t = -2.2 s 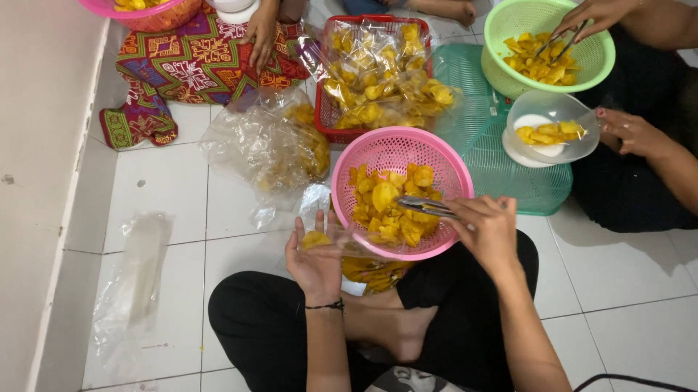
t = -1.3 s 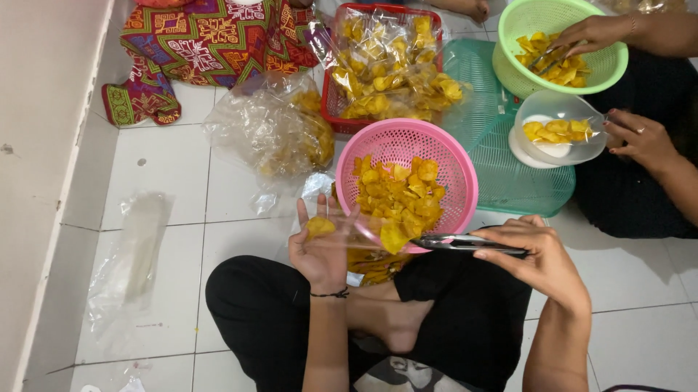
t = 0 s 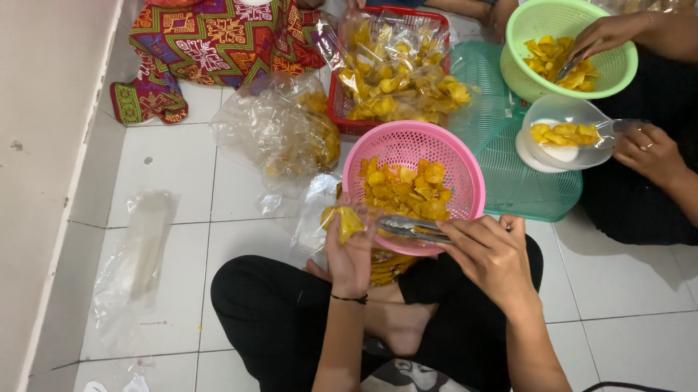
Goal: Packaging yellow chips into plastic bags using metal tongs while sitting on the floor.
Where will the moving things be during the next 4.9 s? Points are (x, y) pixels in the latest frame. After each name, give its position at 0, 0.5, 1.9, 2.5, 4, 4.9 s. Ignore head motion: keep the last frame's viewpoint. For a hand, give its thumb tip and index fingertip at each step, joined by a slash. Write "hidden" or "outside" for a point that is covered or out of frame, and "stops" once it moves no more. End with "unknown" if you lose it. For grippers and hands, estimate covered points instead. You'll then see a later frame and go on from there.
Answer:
metal tongs: (420, 229) (425, 233) (420, 227) (416, 226) (456, 205) (442, 203)
narrow clear plastic bag with chips: (373, 226) (389, 228) (384, 223) (382, 221) (370, 203) (373, 201)
yellow chip: (349, 224) (367, 223) (356, 216) (358, 216) (325, 215) (323, 212)
left hand: (346, 210)/(347, 191) (333, 208)/(342, 190) (369, 214)/(364, 198) (334, 205)/(362, 193) (310, 210)/(303, 202) (296, 214)/(292, 196)
right hand: (439, 245)/(436, 229) (445, 242)/(439, 230) (439, 237)/(441, 228) (434, 238)/(436, 229) (464, 221)/(469, 205) (439, 210)/(437, 200)

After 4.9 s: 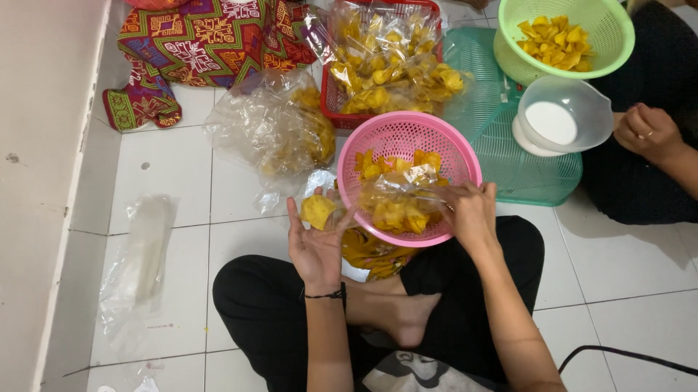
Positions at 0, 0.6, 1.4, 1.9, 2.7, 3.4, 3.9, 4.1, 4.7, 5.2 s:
metal tongs: (438, 196) (496, 187) (454, 210) (435, 220) (479, 188) (435, 176) (469, 185) (497, 199) (439, 209) (439, 207)
narrow clear plastic bag with chips: (368, 198) (364, 198) (381, 201) (387, 208) (366, 200) (365, 202) (365, 200) (368, 203) (384, 211) (385, 211)
yellow chip: (317, 211) (316, 211) (332, 210) (341, 211) hidden hidden hidden hidden hidden hidden
yellow chip: hidden hidden hidden hidden hidden hidden (424, 167) (441, 176) (385, 207) (379, 208)
left hand: (290, 216)/(286, 197) (296, 220)/(287, 197) (306, 213)/(305, 196) (317, 211)/(310, 193) (298, 220)/(291, 202) (296, 221)/(290, 206) (294, 219)/(290, 207) (302, 222)/(293, 205) (321, 211)/(310, 192) (327, 213)/(313, 192)
right hand: (436, 203)/(433, 194) (501, 210)/(520, 191) (474, 218)/(475, 208) (457, 229)/(455, 214) (486, 206)/(497, 183) (417, 188)/(421, 185) (470, 197)/(475, 186) (506, 219)/(517, 197) (459, 220)/(456, 203) (461, 221)/(457, 201)

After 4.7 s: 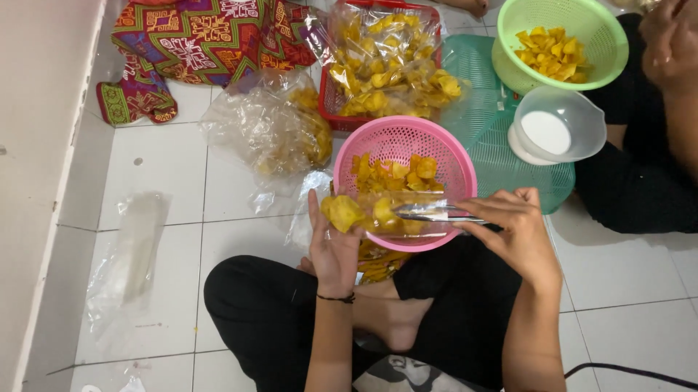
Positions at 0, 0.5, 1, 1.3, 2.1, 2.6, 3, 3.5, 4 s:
metal tongs: (438, 213) (438, 211) (438, 213) (434, 212) (434, 216) (437, 217) (429, 227) (461, 217) (429, 168)
left hand: (319, 212)/(308, 192) (325, 214)/(311, 192) (333, 215)/(321, 194) (333, 215)/(318, 193) (333, 211)/(345, 217) (331, 210)/(343, 213) (343, 210)/(360, 202) (328, 216)/(332, 217) (330, 214)/(337, 218)
right hand: (457, 225)/(456, 208) (460, 226)/(457, 206) (457, 225)/(453, 208) (455, 227)/(452, 209) (450, 232)/(450, 214) (453, 235)/(454, 212) (447, 234)/(444, 220) (474, 240)/(477, 211) (436, 181)/(438, 166)

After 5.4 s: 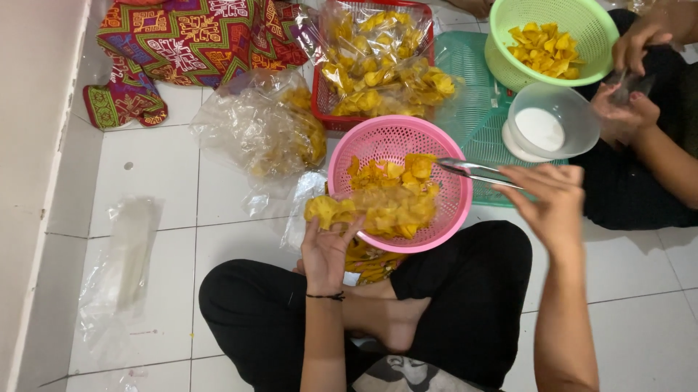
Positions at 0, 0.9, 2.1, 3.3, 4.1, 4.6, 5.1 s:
metal tongs: (480, 172) (453, 211) (430, 219) (424, 174) (406, 163) (416, 173) (448, 181)
narrow clear plastic bag with chips: (368, 208) (382, 213) (391, 214) (362, 199) (363, 200) stops
yellow chip: (420, 166) (393, 208) (374, 213) hidden hidden hidden hidden
left hand: (317, 219)/(319, 223) (335, 218)/(316, 200) (346, 213)/(327, 192) (297, 221)/(290, 207) (300, 220)/(293, 202) (299, 221)/(292, 205) (306, 219)/(297, 201)
right hand: (493, 191)/(499, 171) (474, 221)/(473, 209) (453, 227)/(448, 218) (408, 196)/(410, 186) (413, 164)/(411, 156) (426, 176)/(425, 180) (464, 187)/(462, 178)

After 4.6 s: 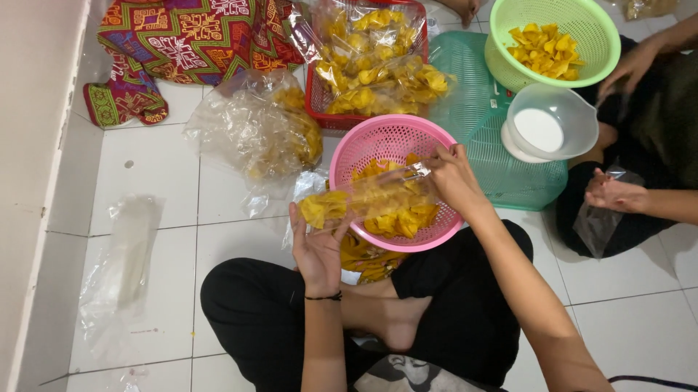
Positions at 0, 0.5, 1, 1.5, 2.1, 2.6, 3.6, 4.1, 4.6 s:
metal tongs: (417, 171) (448, 179) (500, 185) (483, 204) (445, 216) (440, 213) (489, 177) (453, 192) (449, 188)
narrow clear plastic bag with chips: (364, 197) (368, 199) (367, 199) (370, 201) (385, 207) (387, 209) (372, 202) stops
yellow chip: hidden hidden (446, 165) (424, 203) (389, 221) (383, 218) hidden hidden hidden
left hand: (300, 218)/(293, 203) (307, 216)/(298, 199) (309, 220)/(296, 200) (312, 219)/(299, 197) (329, 214)/(319, 193) (331, 215)/(322, 194) (324, 220)/(305, 196) stops
right hand: (426, 174)/(426, 178) (464, 185)/(462, 176) (524, 198)/(531, 180) (511, 218)/(509, 198) (467, 217)/(461, 207) (462, 216)/(457, 207) (507, 194)/(513, 169) (460, 206)/(458, 192) (455, 190)/(452, 186)

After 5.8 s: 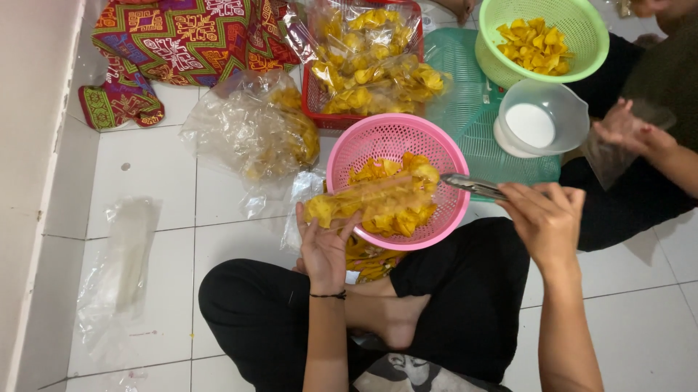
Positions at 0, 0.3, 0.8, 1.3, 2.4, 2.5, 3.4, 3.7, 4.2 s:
metal tongs: (480, 186) (504, 189) (480, 209) (453, 218) (443, 219) (443, 220) (439, 218) (434, 221) (448, 216)
narrow clear plastic bag with chips: (365, 200) (365, 201) (369, 203) (376, 209) (381, 213) (382, 213) (378, 212) stops
yellow chip: (428, 174) (445, 169) (418, 202) (397, 220) (388, 220) (389, 221) (385, 218) stops
left hand: (318, 222)/(302, 201) (318, 222)/(301, 203) (319, 221)/(302, 199) (328, 219)/(313, 192) (331, 219)/(320, 193) (331, 219)/(321, 194) (328, 215)/(314, 199) stops
right hand: (500, 200)/(502, 182) (529, 205)/(537, 189) (507, 222)/(507, 205) (480, 232)/(477, 209) (471, 226)/(464, 208) (470, 224)/(464, 209) (463, 223)/(459, 213) (458, 225)/(456, 215) (471, 236)/(466, 206)

